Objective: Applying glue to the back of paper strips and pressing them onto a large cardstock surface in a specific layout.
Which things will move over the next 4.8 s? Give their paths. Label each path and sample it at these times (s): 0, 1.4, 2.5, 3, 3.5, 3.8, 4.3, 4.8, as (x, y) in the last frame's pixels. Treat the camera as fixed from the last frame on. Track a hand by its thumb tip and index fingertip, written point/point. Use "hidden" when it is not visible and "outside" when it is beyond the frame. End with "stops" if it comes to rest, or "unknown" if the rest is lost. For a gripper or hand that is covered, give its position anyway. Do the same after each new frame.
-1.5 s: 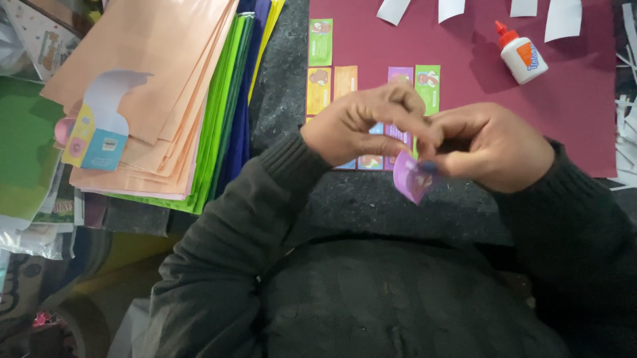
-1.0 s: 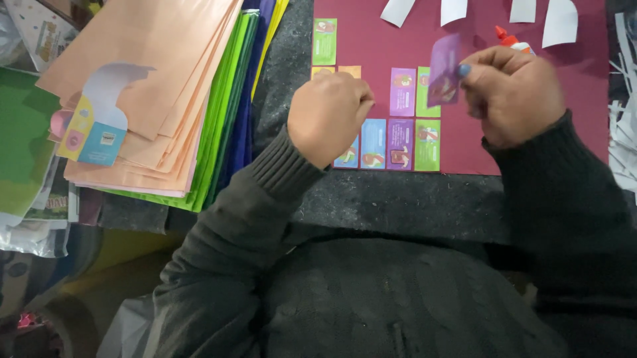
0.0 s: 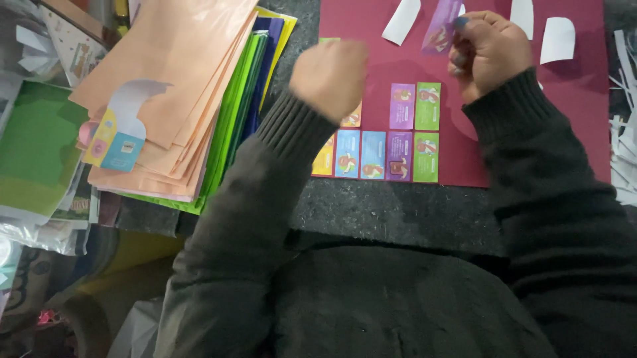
purple illustrated paper card: (442, 25) (400, 52) (400, 57) stops
left hand: (357, 71)/(352, 65) (372, 89)/(373, 89) (374, 87)/(374, 84) (379, 91)/(384, 85) (376, 92)/(385, 83) stops
right hand: (466, 25)/(459, 26) (416, 49)/(413, 52) (415, 53)/(413, 59) (415, 54)/(412, 60) stops

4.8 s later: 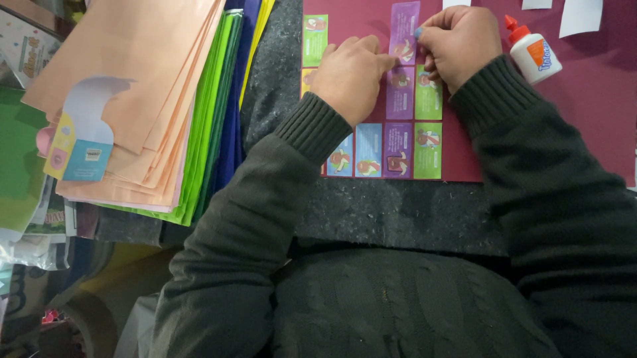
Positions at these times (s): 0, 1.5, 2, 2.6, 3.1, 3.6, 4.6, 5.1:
purple illustrated paper card: (404, 33) (401, 34) (399, 36) (402, 40) (398, 47) (395, 53) stops
purple illustrated paper card: (457, 3) (457, 3) (457, 3) (457, 3) (457, 3) (457, 3) (457, 20) (466, 95)
left hand: (378, 71)/(392, 59) (378, 70)/(392, 60) (374, 72)/(391, 63) (394, 56)/(394, 29) (446, 95)/(414, 11) (429, 64)/outside (427, 197)/(429, 174) (431, 232)/(426, 225)
right hand: (423, 31)/(421, 36) (405, 44)/(406, 13) (400, 48)/(398, 14) outside/(476, 7) unknown

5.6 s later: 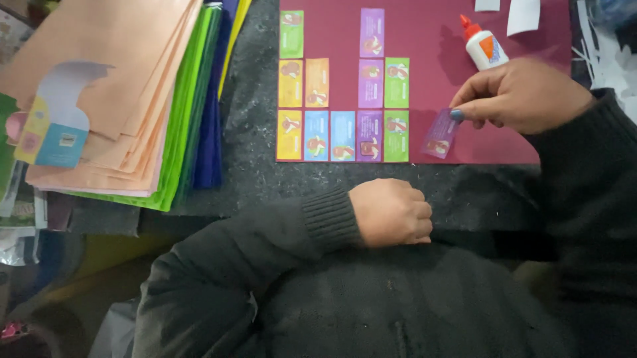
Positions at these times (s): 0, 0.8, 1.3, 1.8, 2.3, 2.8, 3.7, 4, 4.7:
purple illustrated paper card: (442, 133) (428, 130) (394, 137) (422, 140) (419, 130) (431, 127) (432, 126) (427, 127) (423, 121)
white glue bottle with orange cap: (485, 47) (485, 47) (485, 47) (494, 57) (500, 88) (486, 99) (476, 92) (463, 104) (445, 118)
left hand: (422, 242)/(414, 230) (404, 138)/(420, 147) (397, 137)/(388, 112) (422, 143)/(421, 112) (428, 199)/(431, 156) (434, 223)/(438, 156) (434, 233)/(437, 156) (435, 233)/(435, 157) (432, 230)/(431, 156)
right hand: (460, 113)/(458, 114) (455, 152)/(448, 139) (491, 86)/(520, 52) (502, 76)/(520, 48) (517, 104)/(510, 78) (466, 118)/(475, 98) (463, 102)/(475, 96) (443, 117)/(459, 106) (430, 137)/(440, 112)

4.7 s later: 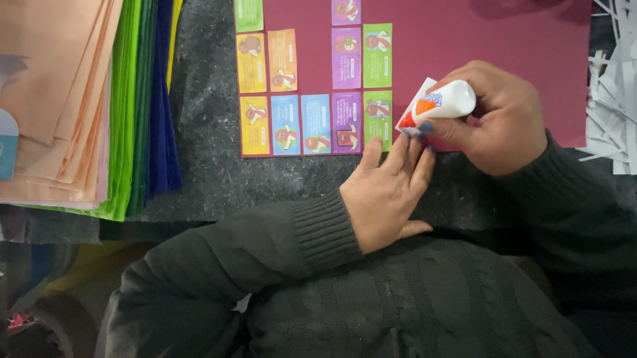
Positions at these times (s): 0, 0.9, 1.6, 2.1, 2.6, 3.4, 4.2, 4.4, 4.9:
purple illustrated paper card: (416, 105) (425, 112) (423, 112) (422, 110) (421, 111) (424, 114) (435, 125) stops
white glue bottle with orange cap: (441, 103) (491, 67) (489, 79) (469, 98) (478, 76) (528, 53) (578, 40) (545, 39) (539, 47)
left hand: (427, 229)/(426, 146) (424, 233)/(428, 151) (424, 232)/(426, 155) (424, 231)/(424, 160) (424, 231)/(424, 159) (427, 233)/(425, 159) (412, 156)/(416, 122) (406, 152)/(411, 120) (398, 148)/(408, 116)
right hand: (424, 126)/(436, 95) (467, 83)/(484, 69) (465, 95)/(482, 82) (448, 120)/(458, 103) (456, 95)/(469, 81) (513, 66)/(516, 49) (595, 27)/(582, 22) (548, 57)/(557, 31) (536, 69)/(565, 45)

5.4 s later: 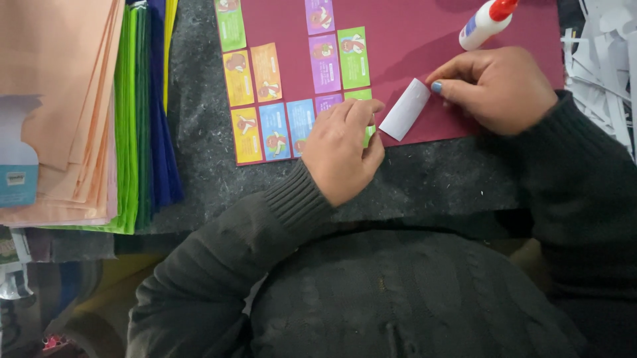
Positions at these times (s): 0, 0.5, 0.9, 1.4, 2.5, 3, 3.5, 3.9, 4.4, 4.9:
purple illustrated paper card: (405, 109) (403, 114) (425, 95) (421, 135) (405, 139) (395, 114) (403, 114) (393, 116) stops
left hand: (375, 136)/(377, 106) (375, 135)/(375, 106) (360, 108)/(359, 99) (372, 118)/(376, 137) (388, 134)/(389, 138) (378, 118)/(380, 115) (398, 149)/(378, 157) (414, 195)/(378, 184) (418, 201)/(375, 181) (413, 188)/(372, 182)
right hand: (442, 88)/(433, 80) (436, 91)/(431, 90) (483, 80)/(475, 71) (476, 131)/(469, 112) (469, 109)/(463, 99) (426, 119)/(424, 117) (430, 110)/(429, 109) (416, 114)/(417, 110) (415, 115)/(416, 111) (418, 111)/(417, 109)

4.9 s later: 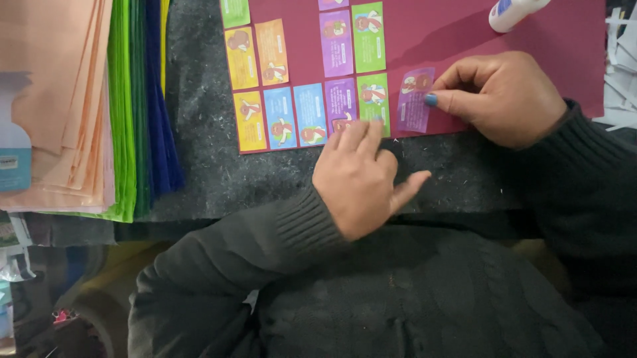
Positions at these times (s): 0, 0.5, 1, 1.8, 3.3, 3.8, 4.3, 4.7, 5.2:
left hand: (428, 183)/(384, 175) (436, 216)/(378, 170) (439, 217)/(393, 205) (443, 242)/(393, 192) (439, 235)/(395, 189) (438, 231)/(397, 188) (436, 229)/(397, 189) (435, 224)/(399, 188) (434, 223)/(398, 186)
right hand: (436, 98)/(435, 95) (435, 98)/(435, 97) (432, 99)/(435, 94) (431, 101)/(431, 95) (423, 104)/(427, 96) (416, 112)/(405, 83) stops

